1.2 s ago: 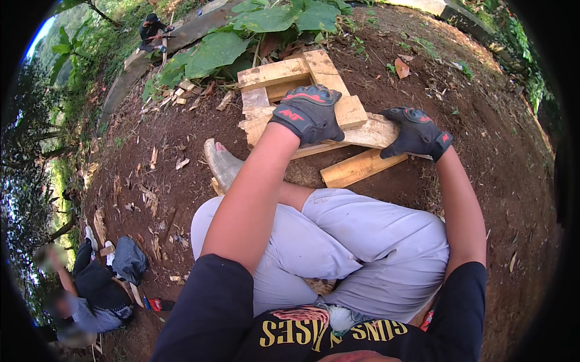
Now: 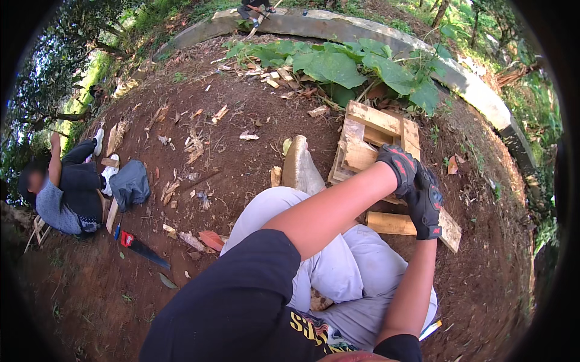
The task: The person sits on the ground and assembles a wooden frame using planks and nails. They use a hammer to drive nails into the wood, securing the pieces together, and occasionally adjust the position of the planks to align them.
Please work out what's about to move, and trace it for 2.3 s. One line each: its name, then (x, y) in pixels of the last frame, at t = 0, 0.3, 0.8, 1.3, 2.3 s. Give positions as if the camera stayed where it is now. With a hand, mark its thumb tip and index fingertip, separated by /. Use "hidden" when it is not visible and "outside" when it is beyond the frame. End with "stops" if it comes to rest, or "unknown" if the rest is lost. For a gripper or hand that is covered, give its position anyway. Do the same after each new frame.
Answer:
left hand: (403, 192)/(402, 171) (409, 188)/(405, 164) (408, 185)/(403, 165) (404, 166)/(399, 140) (275, 66)/(266, 66)
right hand: (408, 186)/(416, 165) (410, 183)/(417, 165) (409, 179)/(416, 162) (400, 176)/(412, 162) (400, 189)/(413, 166)

